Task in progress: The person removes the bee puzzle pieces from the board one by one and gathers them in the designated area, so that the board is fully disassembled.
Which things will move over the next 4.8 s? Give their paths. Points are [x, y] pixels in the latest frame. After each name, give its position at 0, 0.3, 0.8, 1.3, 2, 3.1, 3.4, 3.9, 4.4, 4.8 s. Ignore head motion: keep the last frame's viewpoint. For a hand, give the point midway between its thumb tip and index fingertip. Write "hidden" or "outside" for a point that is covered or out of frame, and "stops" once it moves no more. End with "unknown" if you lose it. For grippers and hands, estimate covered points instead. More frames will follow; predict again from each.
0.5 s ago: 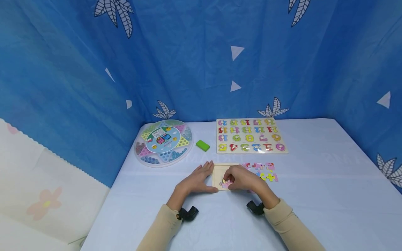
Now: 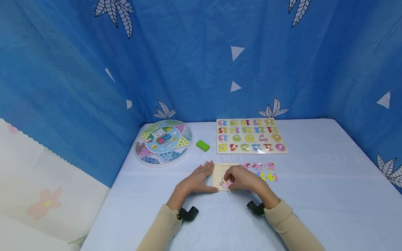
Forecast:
pink bee puzzle piece with black markings: [226, 184] [227, 183] [233, 183] [245, 183] [259, 185] [264, 189] [263, 188] [261, 188] hidden hidden
right hand: [226, 187] [227, 186] [233, 185] [246, 186] [260, 190] [264, 194] [264, 193] [259, 192] [243, 188] [234, 186]

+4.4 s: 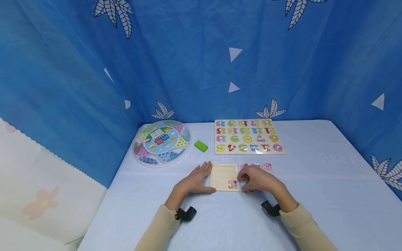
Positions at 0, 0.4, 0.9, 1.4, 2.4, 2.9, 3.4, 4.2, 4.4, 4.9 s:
pink and yellow bee puzzle corner piece: [232, 185] [232, 184] [232, 184] [233, 184] [231, 185] [231, 185] [232, 184] [248, 185] [254, 185] [267, 187]
right hand: [241, 188] [232, 186] [232, 186] [232, 187] [231, 188] [232, 187] [233, 187] [249, 188] [256, 188] [269, 192]

